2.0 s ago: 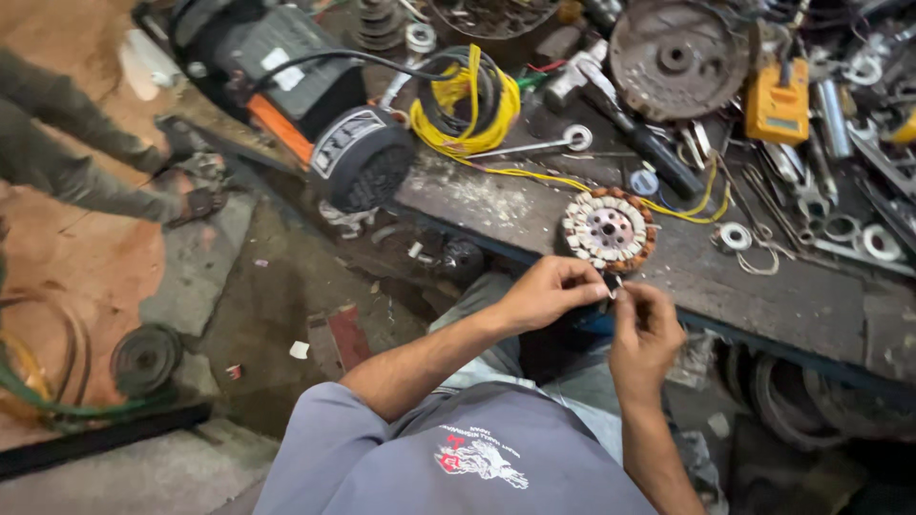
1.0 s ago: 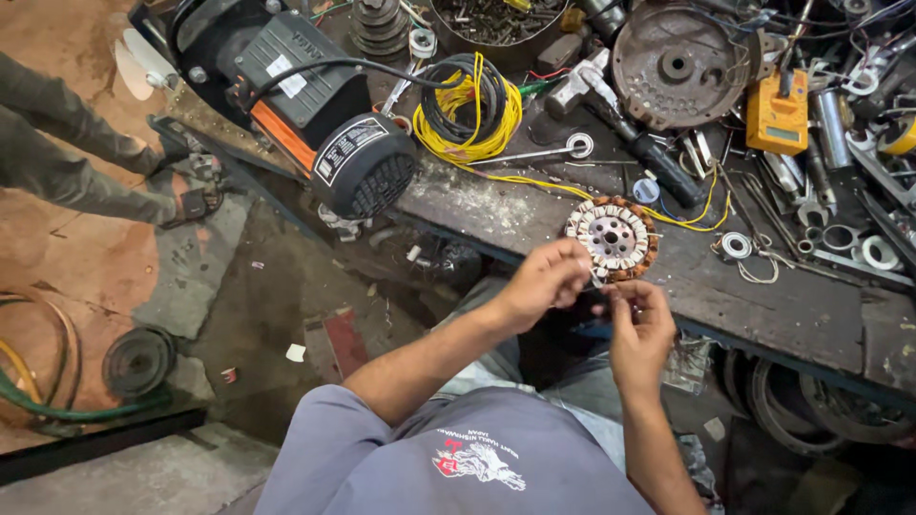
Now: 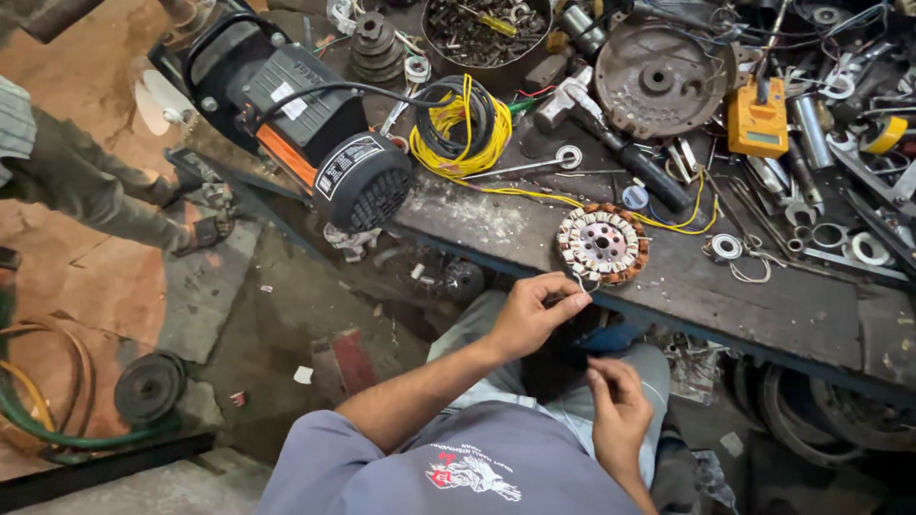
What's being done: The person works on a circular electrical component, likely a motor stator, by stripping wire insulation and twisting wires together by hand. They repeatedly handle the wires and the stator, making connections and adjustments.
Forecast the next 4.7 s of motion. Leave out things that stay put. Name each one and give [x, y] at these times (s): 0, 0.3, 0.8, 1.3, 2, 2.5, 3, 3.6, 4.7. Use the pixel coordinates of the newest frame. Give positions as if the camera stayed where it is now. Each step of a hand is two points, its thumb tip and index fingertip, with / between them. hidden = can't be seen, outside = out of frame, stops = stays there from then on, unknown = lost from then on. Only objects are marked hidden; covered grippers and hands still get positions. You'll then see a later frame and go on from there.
thin white wire: [584, 290] [601, 312] [599, 287] [604, 287] [607, 288] [599, 287] [603, 293] [612, 296] [625, 303]
left hand: [583, 300]/[585, 302] [588, 316]/[584, 314] [592, 292]/[593, 285] [601, 294]/[598, 290] [595, 298]/[586, 295] [597, 298]/[589, 299] [591, 291]/[582, 292] [608, 287]/[595, 281] [622, 304]/[613, 297]
right hand: [595, 373]/[594, 366] [623, 333]/[621, 321] [624, 306]/[635, 287] [623, 308]/[631, 298] [620, 309]/[626, 300] [607, 310]/[612, 299] [625, 298]/[626, 295] [635, 308]/[637, 300] [632, 308]/[631, 304]

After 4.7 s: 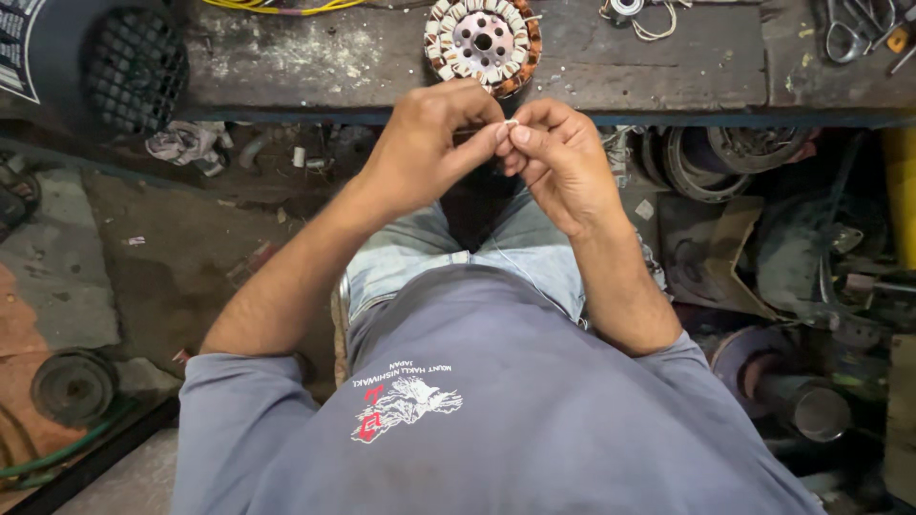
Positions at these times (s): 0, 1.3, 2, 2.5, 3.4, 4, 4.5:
thin white wire: [510, 124] [497, 119] [488, 123] [480, 138] [484, 157] [485, 150] [520, 95]
left hand: [504, 128]/[492, 123] [483, 134]/[479, 142] [478, 150]/[475, 153] [481, 128]/[488, 113] [486, 145]/[490, 147] [486, 146]/[485, 145] [513, 88]/[515, 90]
right hand: [521, 129]/[519, 124] [519, 112]/[539, 94] [504, 114]/[508, 96] [493, 134]/[484, 126] [493, 146]/[486, 135] [496, 142]/[494, 140] [514, 104]/[522, 85]

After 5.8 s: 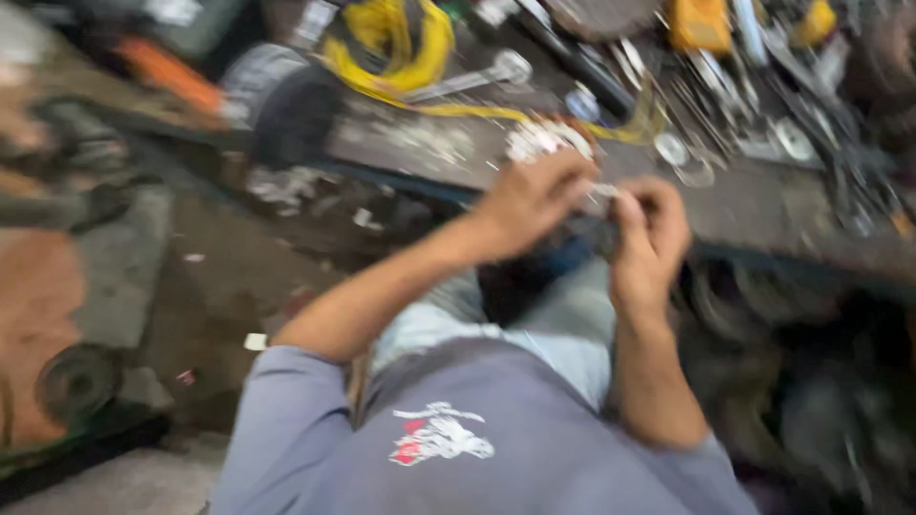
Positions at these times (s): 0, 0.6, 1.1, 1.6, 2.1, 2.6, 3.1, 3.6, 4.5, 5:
thin white wire: [603, 190] [594, 196] [591, 199] [595, 208] [559, 226] [559, 240] [550, 252] [535, 288] [524, 283] [512, 281]
left hand: [590, 185]/[588, 173] [580, 190]/[580, 175] [583, 204]/[583, 197] [577, 213]/[583, 203] [544, 215]/[543, 212] [542, 242]/[542, 239] [540, 247]/[535, 244] [512, 284]/[512, 279] [500, 345]/[521, 314] [490, 358]/[494, 338]
right hand: [623, 195]/[625, 191] [610, 201]/[612, 194] [605, 203]/[604, 200] [612, 207]/[613, 203] [582, 233]/[575, 231] [582, 245]/[560, 256] [606, 253]/[587, 280] [597, 272]/[591, 298] [558, 304]/[555, 293] [542, 304]/[534, 286]

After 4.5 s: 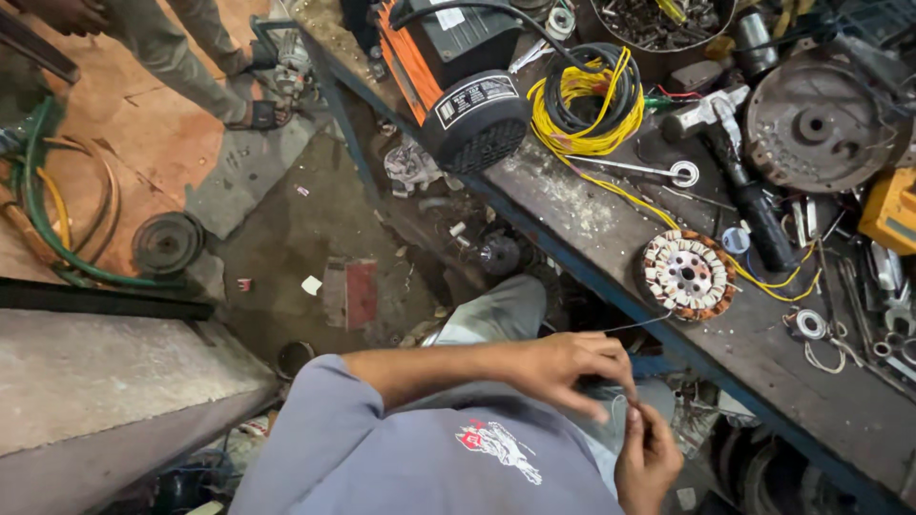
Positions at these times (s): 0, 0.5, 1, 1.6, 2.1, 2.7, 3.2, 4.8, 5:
thin white wire: [624, 379] [627, 377] [641, 371] [664, 338] [673, 335] [681, 345] [707, 359] [591, 353] [551, 128]
left hand: [589, 429]/[623, 412] [594, 442]/[602, 424] [628, 376]/[619, 362] [697, 326]/[712, 300] [677, 319]/[695, 306] [679, 342]/[676, 331] [692, 353]/[697, 360] [659, 129]/[642, 135] [761, 124]/[754, 83]
right hand: [638, 414]/[639, 401] [630, 408]/[631, 387] [641, 400]/[648, 389] [726, 377]/[735, 376] [722, 361]/[730, 355] [683, 359]/[684, 348] [720, 371]/[724, 360] outside [858, 385]/[864, 384]

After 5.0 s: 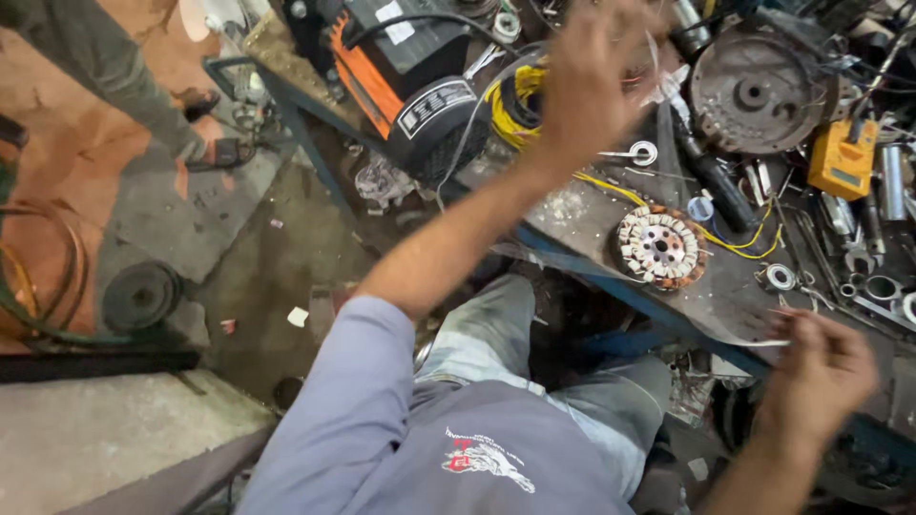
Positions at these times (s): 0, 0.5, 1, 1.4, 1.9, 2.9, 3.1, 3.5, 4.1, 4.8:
thin white wire: [479, 114] [635, 343] [629, 330] [627, 322] [628, 322] [674, 290] [670, 281] [634, 280] [626, 295] [615, 293]
left hand: [674, 84]/[661, 45] [649, 285]/[667, 269] [649, 280]/[661, 266] [646, 276]/[659, 262] [643, 275]/[660, 260] [639, 295]/[629, 287] [646, 290]/[634, 287] [634, 306]/[626, 301] [591, 351]/[625, 344] [613, 319]/[611, 321]
right hand: [804, 325]/[810, 323] [722, 283]/[725, 276] [690, 270]/[686, 265] [681, 264]/[681, 256] [684, 265]/[686, 260] [675, 250]/[661, 255] [670, 250]/[662, 254] [649, 259]/[661, 256] [633, 297]/[629, 291] [599, 319]/[584, 319]

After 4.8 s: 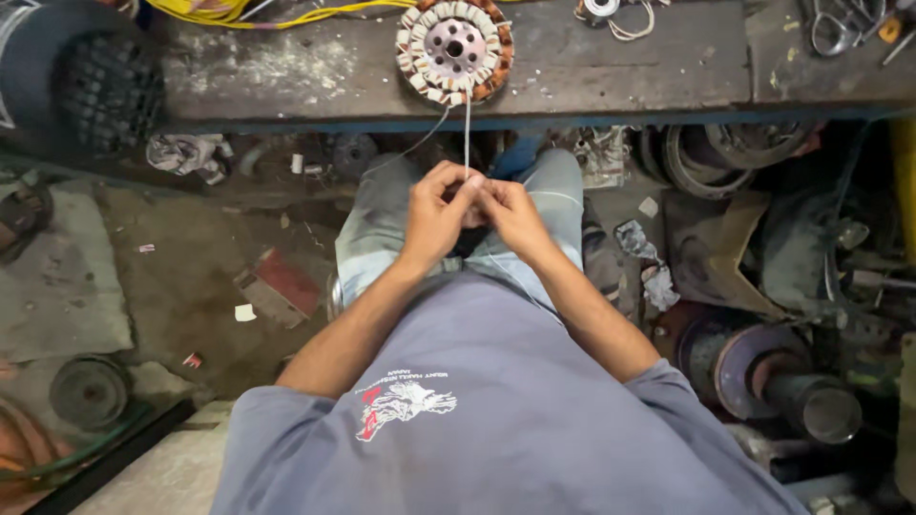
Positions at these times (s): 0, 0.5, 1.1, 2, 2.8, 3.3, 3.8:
thin white wire: [467, 150] [404, 154] [605, 201] [543, 187] [567, 156] [574, 182] [516, 192]
left hand: [477, 181]/[478, 183] [398, 138]/[425, 102] [598, 106]/[564, 56] unknown
right hand: [473, 186]/[462, 194] [524, 183]/[504, 216] [771, 286]/[735, 301] [683, 275]/[706, 282] [630, 203]/[620, 218] [658, 199]/[654, 219] [608, 259]/[616, 287]

